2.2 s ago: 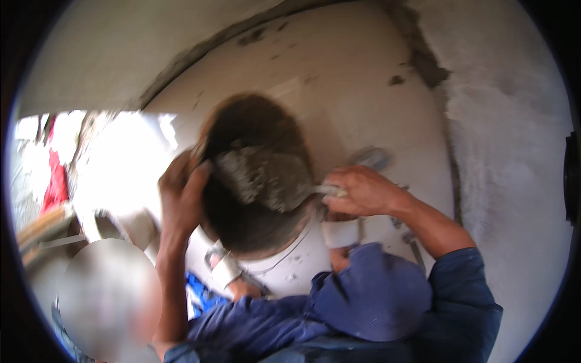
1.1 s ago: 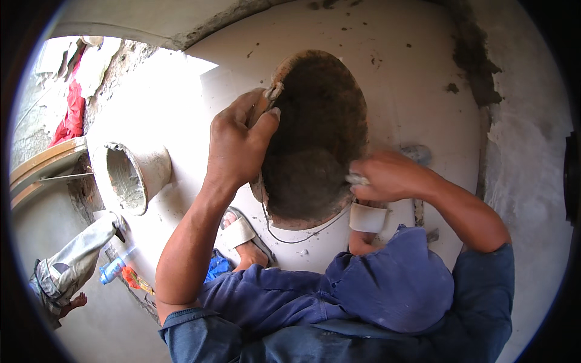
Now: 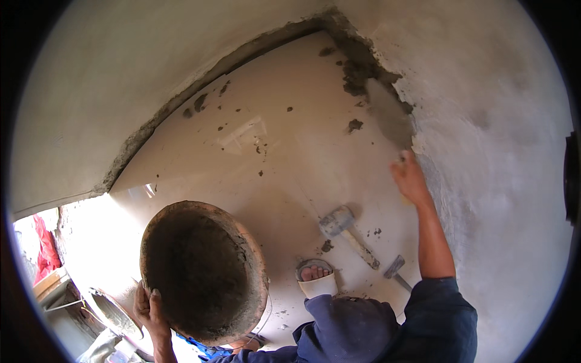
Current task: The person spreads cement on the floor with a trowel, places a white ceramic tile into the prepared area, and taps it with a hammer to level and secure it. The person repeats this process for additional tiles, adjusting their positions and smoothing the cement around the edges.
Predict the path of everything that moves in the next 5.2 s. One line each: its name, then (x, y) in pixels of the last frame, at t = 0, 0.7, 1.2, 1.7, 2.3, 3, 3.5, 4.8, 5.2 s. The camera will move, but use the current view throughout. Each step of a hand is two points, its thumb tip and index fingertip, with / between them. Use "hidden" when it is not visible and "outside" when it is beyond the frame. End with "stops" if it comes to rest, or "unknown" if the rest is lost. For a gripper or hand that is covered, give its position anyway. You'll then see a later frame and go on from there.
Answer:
brown bucket of cement: (204, 272) (204, 272) (204, 271) (211, 270) (220, 280) (205, 269) (204, 268) (208, 274) (208, 269)
wooden-handled trowel: (394, 125) (397, 123) (390, 106) (355, 143) (248, 289) (424, 187) (381, 175) (259, 288) (430, 211)
left hand: (154, 291)/(152, 280) (153, 289)/(152, 277) (151, 285)/(151, 273) (160, 276)/(158, 267) (177, 275)/(166, 256) (150, 277)/(150, 264) (149, 276)/(150, 264) (155, 280)/(153, 264) (154, 277)/(156, 269)
right hand: (394, 163)/(400, 157) (397, 145)/(400, 144) (389, 123)/(395, 121) (369, 191)/(373, 173) (282, 292)/(287, 279) (424, 202)/(422, 208) (390, 201)/(393, 195) (317, 303)/(310, 284) (432, 227)/(429, 227)

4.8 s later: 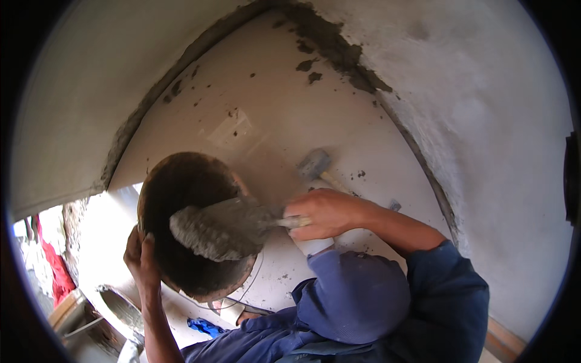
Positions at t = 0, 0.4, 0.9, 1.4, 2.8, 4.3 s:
wooden-handled trowel: (241, 227) (407, 140) (365, 115) (388, 101) (361, 75) (396, 110)
right hand: (302, 237)/(292, 218) (413, 154)/(411, 157) (376, 128)/(381, 134) (394, 127)/(401, 128) (361, 92)/(370, 90) (394, 129)/(397, 130)

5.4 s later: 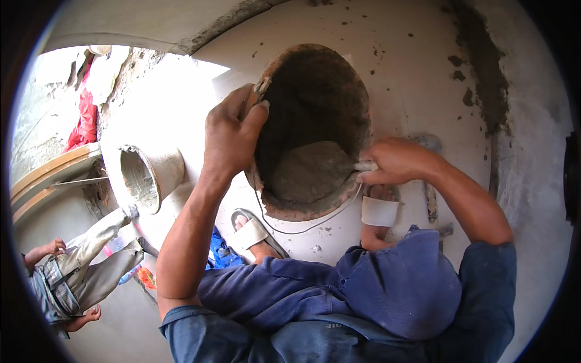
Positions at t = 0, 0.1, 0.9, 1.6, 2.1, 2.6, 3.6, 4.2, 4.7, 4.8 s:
brown bucket of cement: (310, 132) (310, 132) (297, 123) (292, 125) (287, 128) (295, 119) (321, 127) (316, 133) (245, 113) (238, 113)
wooden-handled trowel: (323, 170) (323, 169) (490, 45) (457, 27) (481, 59) (482, 81) (338, 155) (316, 171) (330, 95) (361, 74)
left hand: (264, 103)/(256, 90) (260, 105)/(253, 92) (230, 118)/(232, 108) (221, 120)/(223, 111) (216, 126)/(218, 117) (226, 109)/(226, 111) (293, 87)/(286, 69) (293, 93)/(284, 75) (194, 98)/(201, 84) (187, 101)/(186, 86)
right hand: (365, 175)/(370, 167) (369, 178)/(375, 170) (487, 41)/(488, 51) (446, 32)/(453, 38) (476, 69)/(475, 76) (482, 124)/(482, 121) (371, 160)/(380, 154) (354, 193)/(361, 183) (339, 147)/(344, 148) (352, 124)/(351, 124)

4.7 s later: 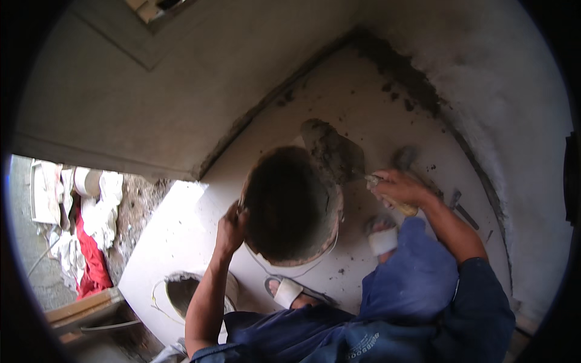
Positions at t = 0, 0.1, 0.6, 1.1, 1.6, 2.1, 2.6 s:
brown bucket of cement: (291, 206) (286, 208) (286, 208) (286, 208) (290, 206) (327, 208) (290, 205)
wooden-handled trowel: (347, 163) (354, 141) (412, 102) (353, 72) (310, 177) (330, 232) (317, 193)
left hand: (247, 210)/(243, 199) (237, 216)/(225, 207) (247, 22)/outside (260, 33)/outside (239, 202)/(240, 209) (302, 191)/(290, 193) (226, 190)/(216, 182)
right hand: (371, 187)/(371, 188) (367, 172)/(364, 174) (396, 110)/(394, 113) (336, 101)/(341, 97) (352, 184)/(351, 174) (350, 238)/(352, 233) (348, 220)/(341, 221)

